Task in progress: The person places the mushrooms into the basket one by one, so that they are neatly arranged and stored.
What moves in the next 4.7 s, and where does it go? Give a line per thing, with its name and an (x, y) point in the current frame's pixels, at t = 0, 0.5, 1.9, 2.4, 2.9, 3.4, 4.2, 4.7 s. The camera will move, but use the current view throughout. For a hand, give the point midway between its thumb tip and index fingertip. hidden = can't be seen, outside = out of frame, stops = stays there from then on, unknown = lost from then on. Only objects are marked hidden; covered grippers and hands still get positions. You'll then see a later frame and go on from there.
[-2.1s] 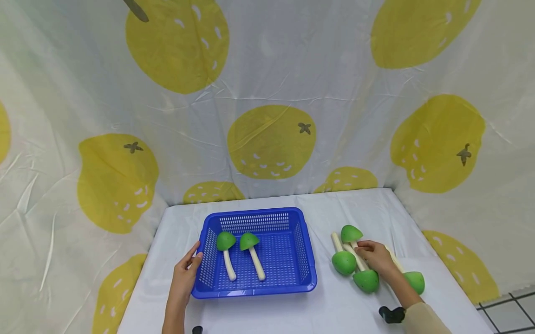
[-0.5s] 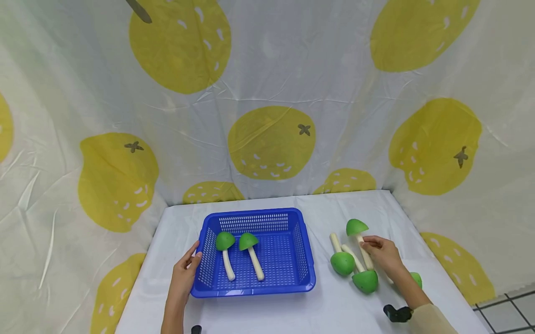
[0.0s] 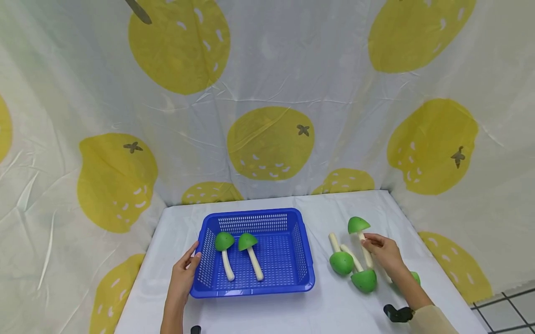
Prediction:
green-capped toy mushroom: (362, 237) (359, 234) (338, 228) (333, 226) (324, 224) (313, 224) (301, 225) (293, 225)
right hand: (369, 239) (365, 236) (344, 228) (339, 226) (330, 226) (319, 226) (308, 226) (299, 227)

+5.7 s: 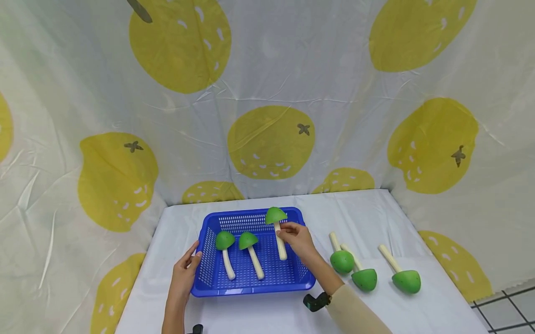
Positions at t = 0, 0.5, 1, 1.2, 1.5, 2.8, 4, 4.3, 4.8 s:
green-capped toy mushroom: (278, 228) (274, 231) (272, 235) (272, 236) (272, 240) (271, 249) stops
right hand: (283, 231) (280, 235) (277, 237) (277, 239) (278, 243) (283, 246) (300, 232) (309, 229) (331, 225)

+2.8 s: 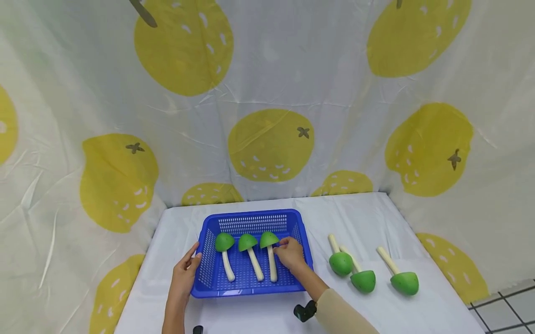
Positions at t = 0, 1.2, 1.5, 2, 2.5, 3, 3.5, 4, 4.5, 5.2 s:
right hand: (282, 247) (299, 233) (309, 230) (330, 227) (356, 230) (374, 233) (387, 241) (395, 248) (404, 259) (404, 260)

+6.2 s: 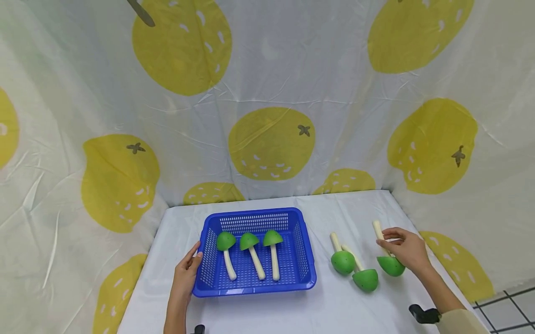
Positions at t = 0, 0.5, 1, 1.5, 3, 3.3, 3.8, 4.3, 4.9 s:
green-capped toy mushroom: (387, 253) (374, 248) (361, 240) (352, 236) (306, 238) (298, 238) (286, 239) (273, 243) (262, 249)
right hand: (386, 239) (376, 233) (364, 226) (355, 221) (307, 223) (299, 224) (288, 225) (275, 228) (265, 235)

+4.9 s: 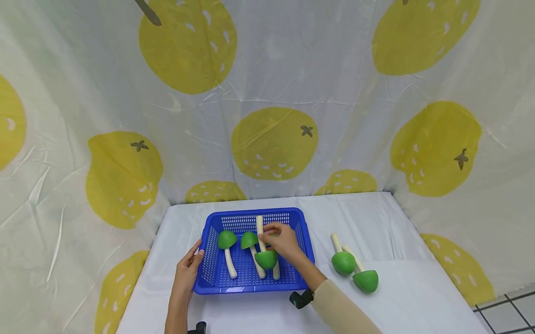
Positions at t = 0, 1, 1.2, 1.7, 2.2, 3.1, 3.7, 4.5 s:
green-capped toy mushroom: (263, 248) (251, 256) (248, 258) (244, 261) stops
right hand: (266, 234) (252, 242) (250, 244) (246, 248) (245, 250) (246, 252) (255, 243) (271, 234)

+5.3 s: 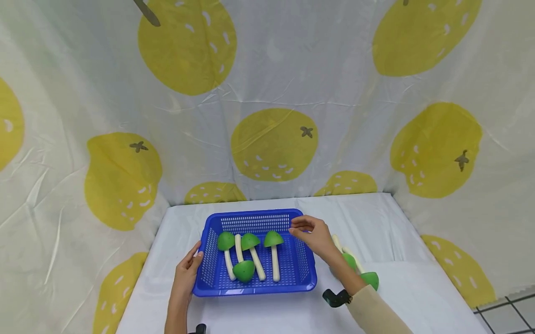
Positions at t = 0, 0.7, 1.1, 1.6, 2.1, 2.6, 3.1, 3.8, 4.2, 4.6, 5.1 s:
right hand: (296, 228) (330, 228) (344, 231) (356, 233) (365, 239) (369, 246) (371, 253) (371, 260) stops

